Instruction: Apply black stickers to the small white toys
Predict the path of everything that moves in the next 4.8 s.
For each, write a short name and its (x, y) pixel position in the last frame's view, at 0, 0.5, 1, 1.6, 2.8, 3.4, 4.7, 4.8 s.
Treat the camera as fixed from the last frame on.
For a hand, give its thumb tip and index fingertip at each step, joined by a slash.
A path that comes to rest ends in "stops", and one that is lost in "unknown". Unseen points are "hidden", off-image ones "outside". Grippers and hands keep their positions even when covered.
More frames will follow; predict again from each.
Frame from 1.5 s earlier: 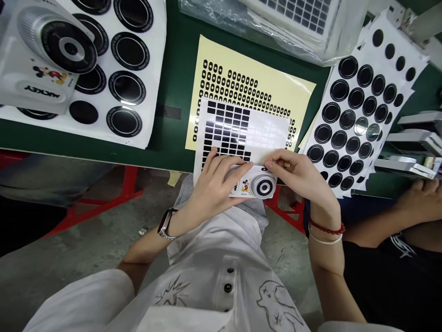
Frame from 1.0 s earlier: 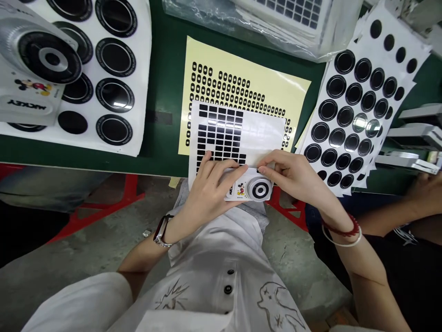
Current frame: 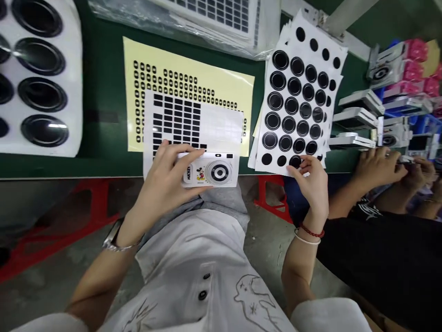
white Mickey toy camera: (210, 171) (211, 171) (211, 170) (212, 171) (195, 176) (198, 174) (209, 173) (209, 173)
black ring sticker: (296, 162) (296, 162) (296, 161) (235, 175) (204, 180) (213, 175) (219, 174) (219, 174)
small black oval sticker: (218, 155) (219, 156) (219, 154) (219, 155) (207, 157) (209, 157) (217, 156) (217, 156)
left hand: (211, 182)/(207, 150) (211, 183)/(207, 151) (211, 181)/(207, 150) (212, 181)/(207, 151) (203, 162)/(214, 187) (188, 154)/(189, 178) (207, 173)/(210, 172) (207, 172)/(209, 172)

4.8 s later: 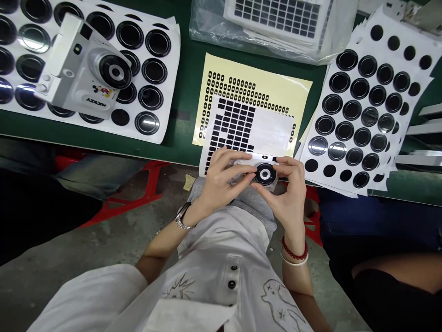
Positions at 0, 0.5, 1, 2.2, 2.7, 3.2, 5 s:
white Mickey toy camera: (254, 172) (255, 171) (257, 171) (256, 168) (257, 169) (256, 169) outside
black ring sticker: (265, 174) (266, 174) (267, 174) (266, 172) (266, 174) (266, 172) outside
left hand: (252, 171)/(256, 171) (252, 172)/(256, 174) (253, 173)/(259, 174) (264, 180)/(262, 158) (265, 183)/(261, 159) (264, 180)/(262, 159) outside
right hand: (252, 182)/(271, 170) (252, 181)/(272, 171) (257, 181)/(274, 167) (256, 172)/(268, 165) (274, 171)/(267, 161) (257, 174)/(267, 165) (254, 180)/(256, 164)

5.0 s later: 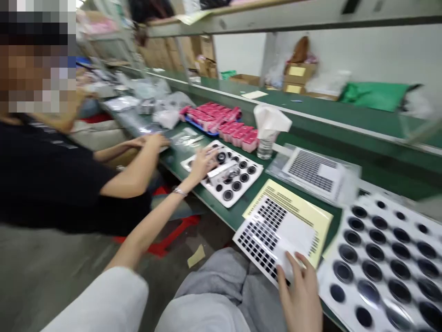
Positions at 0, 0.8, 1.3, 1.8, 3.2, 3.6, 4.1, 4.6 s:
white Mickey toy camera: (215, 159) (226, 163) (233, 166) (233, 166) hidden hidden hidden hidden
white Mickey toy camera: hidden outside (294, 279) (261, 263) (266, 262) stops
black ring sticker: (221, 158) (229, 162) (234, 164) (234, 164) hidden hidden hidden hidden
small black rectangular sticker: hidden hidden hidden (278, 234) (287, 264) stops
right hand: (277, 266)/(282, 254) outside (324, 282)/(309, 271) (279, 234)/(276, 236) (289, 261)/(290, 270) (290, 260)/(288, 262) (300, 253)/(298, 256) (320, 239)/(316, 239)

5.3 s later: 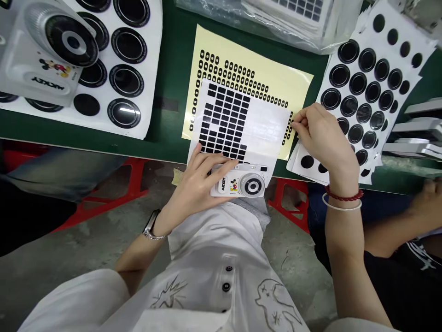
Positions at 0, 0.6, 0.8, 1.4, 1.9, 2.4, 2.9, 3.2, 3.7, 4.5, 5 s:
white Mickey toy camera: (240, 183) (245, 179) (250, 178) (249, 176) (249, 177) (250, 176) (249, 174) (265, 167) (267, 168) (264, 169) (264, 170)
black ring sticker: (332, 148) (332, 148) (332, 148) (332, 148) (332, 148) (332, 148) (332, 148) (332, 146) (337, 160) (281, 174) (281, 175)
small black rectangular sticker: (264, 169) (267, 166) (272, 164) hidden hidden hidden (273, 161) (290, 156) (293, 156) (288, 157) (288, 158)
small black oval sticker: (291, 123) (293, 121) (289, 140) (260, 161) (260, 162) (261, 161) (262, 160) (278, 154) (282, 154) (278, 155) (278, 155)
left hand: (237, 189)/(240, 161) (241, 187)/(245, 159) (249, 185)/(252, 157) (249, 183)/(250, 155) (249, 184)/(251, 156) (249, 184)/(251, 156) (243, 181)/(251, 153) (262, 180)/(269, 147) (262, 180)/(270, 145) (262, 181)/(270, 147) (265, 185)/(267, 146)
right hand: (295, 125)/(291, 128) (296, 123)/(298, 126) (291, 138)/(291, 146) (263, 161)/(268, 169) (265, 159)/(269, 169) (259, 159)/(262, 164) (343, 146)/(348, 143) (323, 152)/(337, 142) (348, 154)/(344, 163) (291, 162)/(289, 176) (290, 162)/(292, 178)

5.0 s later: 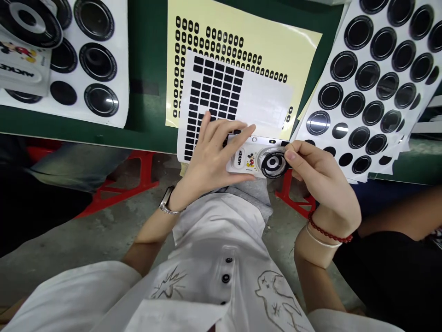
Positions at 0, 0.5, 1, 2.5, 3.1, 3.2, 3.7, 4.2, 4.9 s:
left hand: (259, 176)/(259, 130) (277, 176)/(269, 144) (272, 177)/(265, 136) (265, 172)/(262, 162) (266, 171)/(260, 161) (266, 172)/(260, 162) (264, 170)/(261, 162) (263, 169)/(262, 156) (261, 166)/(262, 152)
right hand: (283, 148)/(289, 167) (300, 149)/(295, 162) (292, 164)/(291, 179) (284, 163)/(286, 174) (286, 162)/(282, 174) (286, 163)/(281, 174) (286, 163)/(284, 174) (285, 159)/(285, 163) (261, 151)/(279, 154)

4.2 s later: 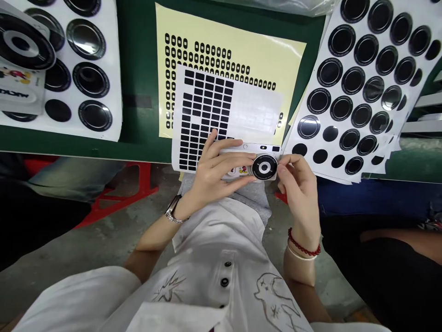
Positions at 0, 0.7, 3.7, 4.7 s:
white Mickey toy camera: (249, 162) (251, 166) outside outside
white Mickey toy camera: hidden hidden (269, 167) (230, 186)
black ring sticker: (264, 167) (266, 170) outside outside
left hand: (257, 175)/(254, 163) (255, 172)/(254, 159) (240, 190)/(233, 160) (234, 198)/(240, 170)
right hand: (277, 165)/(278, 169) (253, 158)/(271, 160) (302, 154)/(293, 149) (223, 85)/(227, 81)

